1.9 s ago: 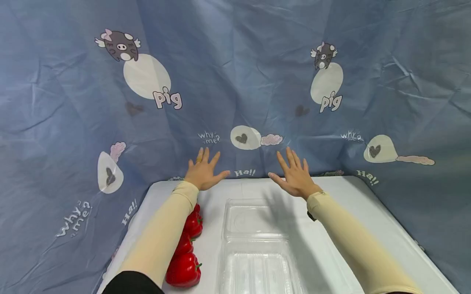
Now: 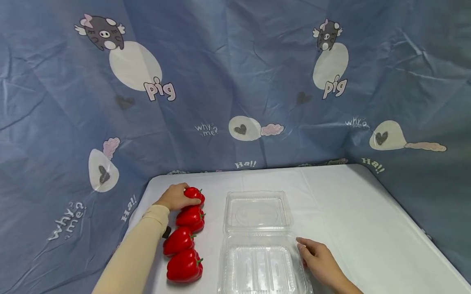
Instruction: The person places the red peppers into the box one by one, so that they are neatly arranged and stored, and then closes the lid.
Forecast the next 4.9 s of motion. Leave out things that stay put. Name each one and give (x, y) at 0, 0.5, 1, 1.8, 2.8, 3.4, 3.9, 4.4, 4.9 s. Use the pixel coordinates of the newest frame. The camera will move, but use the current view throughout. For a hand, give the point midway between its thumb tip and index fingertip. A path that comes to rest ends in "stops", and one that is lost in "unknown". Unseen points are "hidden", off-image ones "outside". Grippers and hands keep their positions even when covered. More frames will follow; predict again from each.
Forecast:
red bell pepper: (192, 197) (209, 191) (251, 213) (274, 243) (281, 249) (278, 249) stops
left hand: (190, 195) (208, 191) (250, 214) (271, 246) (281, 249) (279, 248) (263, 236) (237, 220) (212, 212)

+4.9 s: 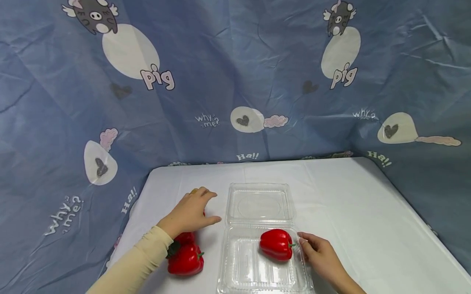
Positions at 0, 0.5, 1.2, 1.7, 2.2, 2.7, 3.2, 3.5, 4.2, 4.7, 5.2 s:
red bell pepper: (191, 212) (193, 211) (193, 211) (195, 210) (196, 203) (211, 204) (219, 208) (227, 214) (241, 232) (247, 236) (245, 233)
left hand: (213, 207) (198, 205) (191, 209) (195, 212) (196, 206) (210, 207) (219, 210) (227, 216) (240, 234) (246, 237) (245, 235)

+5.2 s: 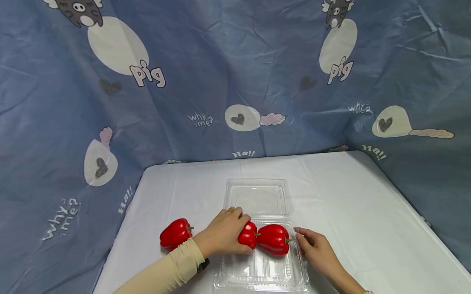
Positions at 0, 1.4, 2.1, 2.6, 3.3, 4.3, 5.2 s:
red bell pepper: (176, 233) (176, 233) (176, 233) (179, 228) (178, 231) (188, 221) (227, 231)
left hand: (246, 237) (245, 237) (220, 221) (186, 219) (179, 232) (190, 224) (228, 232)

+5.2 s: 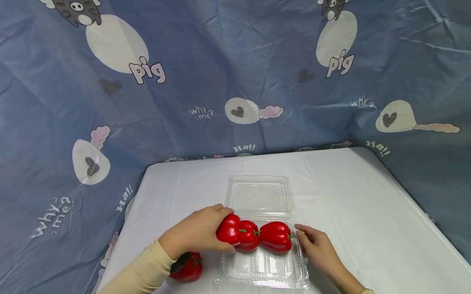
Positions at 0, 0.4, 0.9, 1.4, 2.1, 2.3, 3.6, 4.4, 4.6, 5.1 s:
red bell pepper: (228, 230) (250, 245) (273, 259) (279, 262) (282, 264) (283, 264) (277, 265) stops
left hand: (230, 231) (252, 248) (273, 259) (280, 266) (283, 270) (283, 269) (239, 243) (193, 250) (187, 254) (184, 265)

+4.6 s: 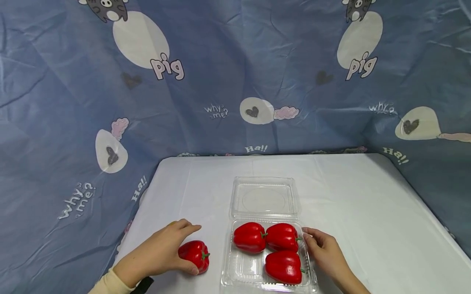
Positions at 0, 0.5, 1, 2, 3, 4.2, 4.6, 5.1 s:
red bell pepper: (193, 256) (194, 257) (195, 256) (221, 245) (250, 262) (252, 264) (251, 264) (247, 263)
left hand: (197, 248) (193, 259) (195, 259) (222, 248) (252, 263) (259, 262) (259, 255) (233, 201)
right hand: (297, 231) (297, 232) (297, 232) (297, 231) (297, 231) (298, 232) (299, 231) (300, 217)

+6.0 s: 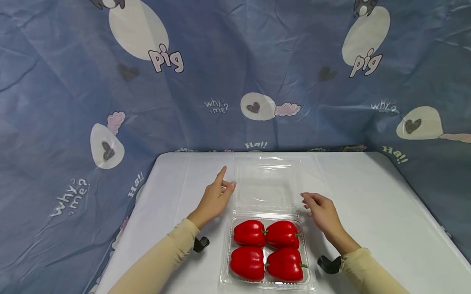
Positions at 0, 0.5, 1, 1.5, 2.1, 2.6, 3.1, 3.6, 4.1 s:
clear plastic clamshell box: (266, 222) (268, 230) (268, 244) (267, 250) stops
left hand: (226, 174) (221, 186) (219, 210) (224, 238) (217, 256) (217, 278) stops
right hand: (299, 195) (312, 201) (314, 222) (308, 248) (305, 260) (306, 264) (305, 287) stops

